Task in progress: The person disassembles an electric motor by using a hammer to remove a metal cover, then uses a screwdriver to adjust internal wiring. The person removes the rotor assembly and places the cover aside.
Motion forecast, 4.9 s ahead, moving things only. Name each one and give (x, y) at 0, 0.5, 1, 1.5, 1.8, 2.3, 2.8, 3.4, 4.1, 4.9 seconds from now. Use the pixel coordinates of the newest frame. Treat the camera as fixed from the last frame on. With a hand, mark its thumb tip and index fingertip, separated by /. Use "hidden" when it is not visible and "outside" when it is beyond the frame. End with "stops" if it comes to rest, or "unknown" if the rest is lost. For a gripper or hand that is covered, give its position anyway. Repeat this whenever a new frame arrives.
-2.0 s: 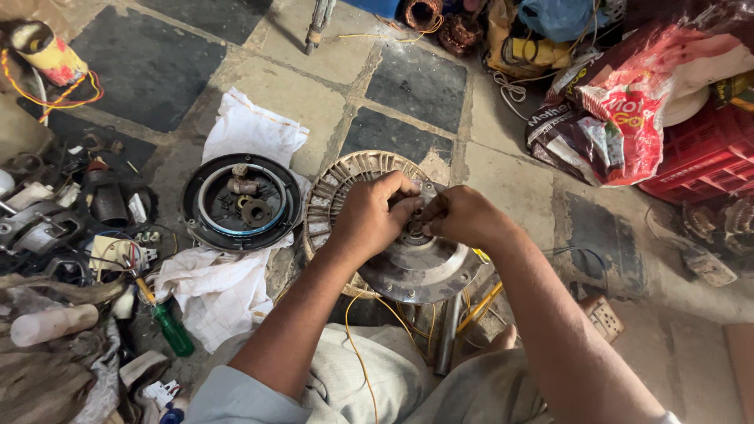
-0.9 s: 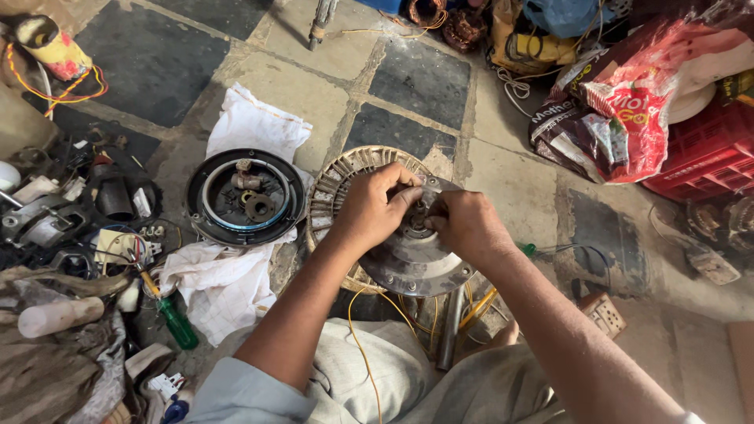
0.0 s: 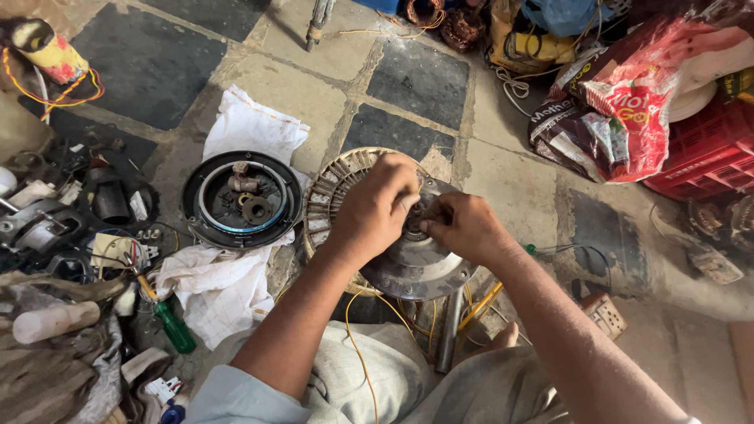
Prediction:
left hand: (415, 198)/(410, 185) (412, 210)/(414, 202) (408, 202)/(413, 198) (409, 208)/(418, 197) (414, 212)/(416, 200) (409, 210)/(410, 199) (410, 210)/(414, 199) (415, 215)/(412, 200) (410, 214)/(413, 203) (420, 202)/(417, 196)
right hand: (426, 229)/(432, 223) (427, 228)/(429, 216) (430, 231)/(433, 219) (432, 232)/(431, 218) (430, 229)/(431, 214) (425, 232)/(439, 226) (427, 231)/(429, 218) (424, 230)/(429, 217) (429, 229)/(431, 218) (448, 209)/(439, 201)

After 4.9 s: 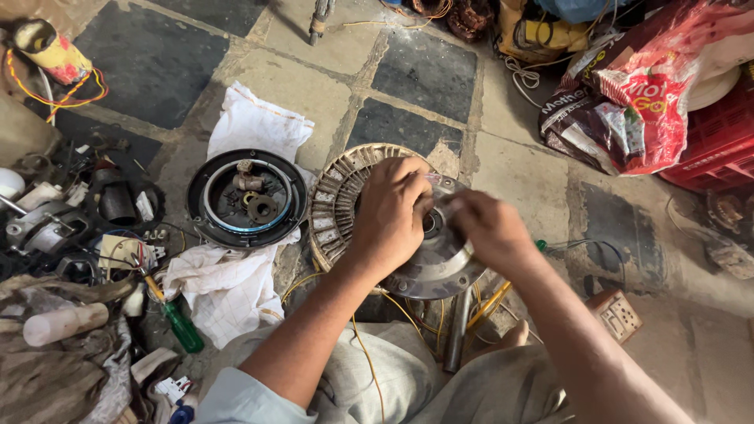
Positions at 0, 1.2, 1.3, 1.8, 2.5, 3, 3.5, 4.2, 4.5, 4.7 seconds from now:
left hand: (427, 200)/(424, 194) (418, 199)/(418, 188) (419, 198)/(421, 187) (417, 200)/(420, 189) (416, 190)/(416, 181) (420, 186)/(418, 181) (417, 183)/(415, 180) (415, 180)/(415, 175) (407, 168)/(408, 165) (404, 218)/(409, 199)
right hand: (456, 207)/(447, 198) (451, 222)/(437, 214) (448, 220)/(435, 213) (449, 222)/(435, 217) (442, 222)/(435, 214) (448, 222)/(445, 214) (446, 222)/(441, 208) (436, 219)/(433, 213) (514, 237)/(508, 225) (505, 286)/(501, 274)

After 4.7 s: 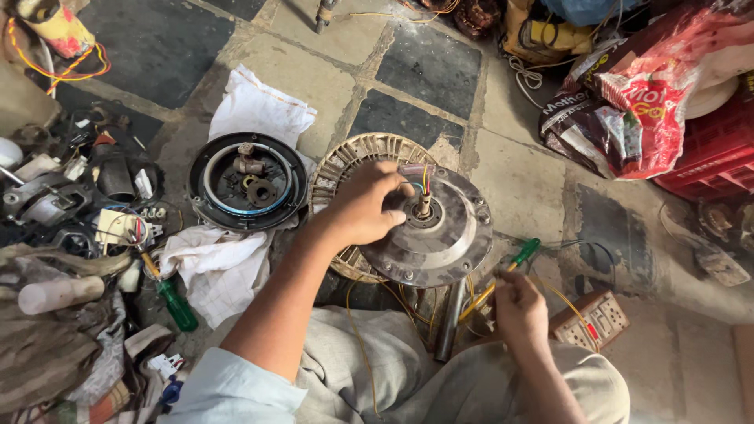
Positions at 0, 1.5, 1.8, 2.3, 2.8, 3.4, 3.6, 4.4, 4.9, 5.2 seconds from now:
round metal motor cover: (426, 225) (426, 225) (426, 225) (426, 225) (426, 225) (423, 225) (424, 228) (401, 216) (424, 232) (434, 223)
copper-wound stator with shaft: (424, 207) (424, 207) (424, 207) (424, 207) (424, 207) (421, 207) (428, 211) (427, 234) (445, 255) (447, 250)
small yellow screwdriver: hidden hidden hidden (448, 326) (423, 307) stops
small metal clip: hidden (354, 123) (334, 121) (308, 121) hidden hidden hidden hidden hidden hidden
left hand: (403, 208)/(409, 189) (352, 128)/(355, 103) (332, 121)/(332, 98) (305, 105)/(306, 93) (261, 162)/(233, 153) (370, 185)/(347, 207) (375, 184)/(349, 199) (399, 172)/(375, 176) (425, 229)/(411, 200) (414, 202)/(403, 195)
right hand: (498, 280)/(495, 269) (457, 290)/(460, 275) (443, 289)/(451, 267) (439, 295)/(439, 270) (439, 292)/(440, 281) (489, 200)/(475, 199) (484, 213)/(478, 207) (454, 221)/(431, 227) (519, 209)/(486, 171) (504, 208)/(472, 170)

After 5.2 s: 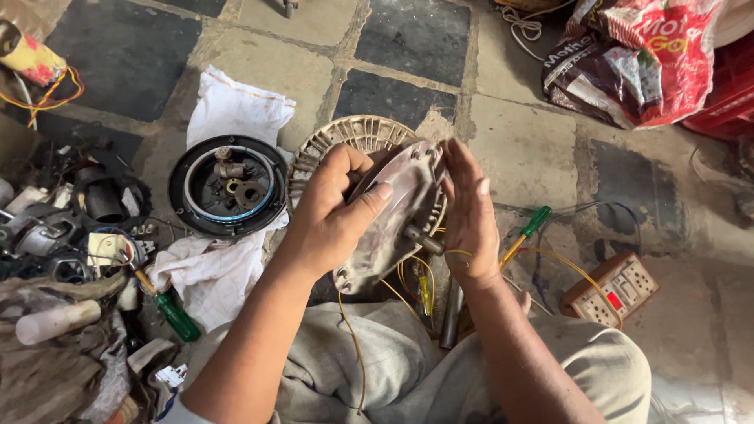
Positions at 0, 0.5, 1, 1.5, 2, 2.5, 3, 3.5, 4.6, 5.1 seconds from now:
round metal motor cover: (390, 216) (364, 191) (383, 186) (422, 185) (401, 200) (382, 201) (382, 199) (405, 202) (400, 217) (524, 224)
copper-wound stator with shaft: (422, 239) (397, 220) (407, 219) (437, 233) (430, 223) (418, 205) (413, 203) hidden (372, 213) (301, 192)
steel-handled hammer: (452, 306) (452, 306) (452, 306) (452, 306) (483, 254) (478, 280) (474, 287) (469, 288) (445, 315) (445, 315)
left hand: (384, 190)/(373, 184) (364, 190)/(351, 145) (377, 176)/(368, 145) (416, 210)/(408, 148) (404, 172)/(398, 149) (372, 153)/(358, 126) (374, 151)/(355, 121) (407, 158)/(388, 120) (368, 203)/(369, 169) (256, 188)/(304, 160)
right hand: (486, 184)/(453, 145) (463, 153)/(426, 123) (458, 150)/(430, 128) (466, 227)/(483, 224) (461, 226)/(474, 223) (450, 239)/(454, 248) (442, 245)/(449, 248) (449, 247)/(468, 239) (435, 98)/(407, 144) (590, 90)/(561, 151)

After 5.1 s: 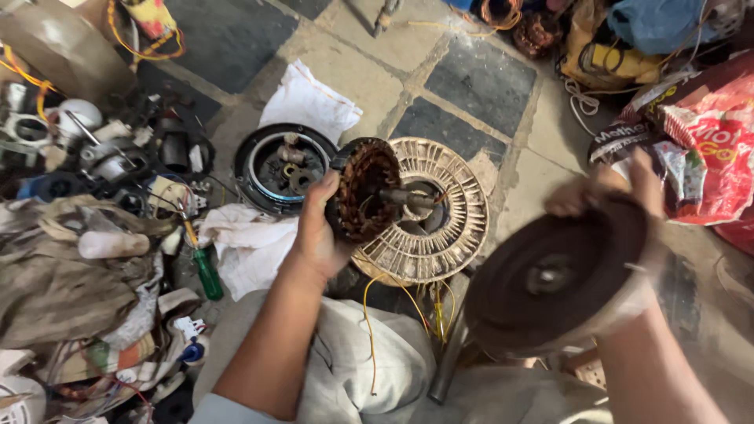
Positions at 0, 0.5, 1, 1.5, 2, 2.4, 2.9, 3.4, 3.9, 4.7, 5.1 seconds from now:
round metal motor cover: (556, 277) (600, 271) (567, 267) (518, 268) (523, 269) (523, 269) (523, 269) (517, 269) (515, 271) (520, 271) (512, 270)
copper-wound stator with shaft: (365, 191) (385, 198) (385, 195) (392, 202) (417, 229) (408, 222) (388, 219) (387, 223) (385, 223) (395, 223) (400, 225)
left hand: (329, 176)/(371, 164) (324, 175)/(400, 164) (338, 179)/(390, 167) (370, 197)/(401, 181) (391, 213)/(425, 207) (379, 196)/(378, 197) (365, 194)/(364, 191) (368, 190)/(355, 184) (362, 196)/(356, 194) (371, 198)/(363, 195) (376, 192)/(372, 181)
right hand: (649, 173)/(608, 219) (696, 286)/(652, 282) (612, 250)/(598, 269) (473, 270)/(506, 266) (455, 237)/(452, 229) (416, 208)/(432, 215) (385, 226)/(409, 204) (520, 265)/(519, 241) (508, 269)/(495, 269) (533, 238)/(530, 225) (408, 216)/(422, 204)

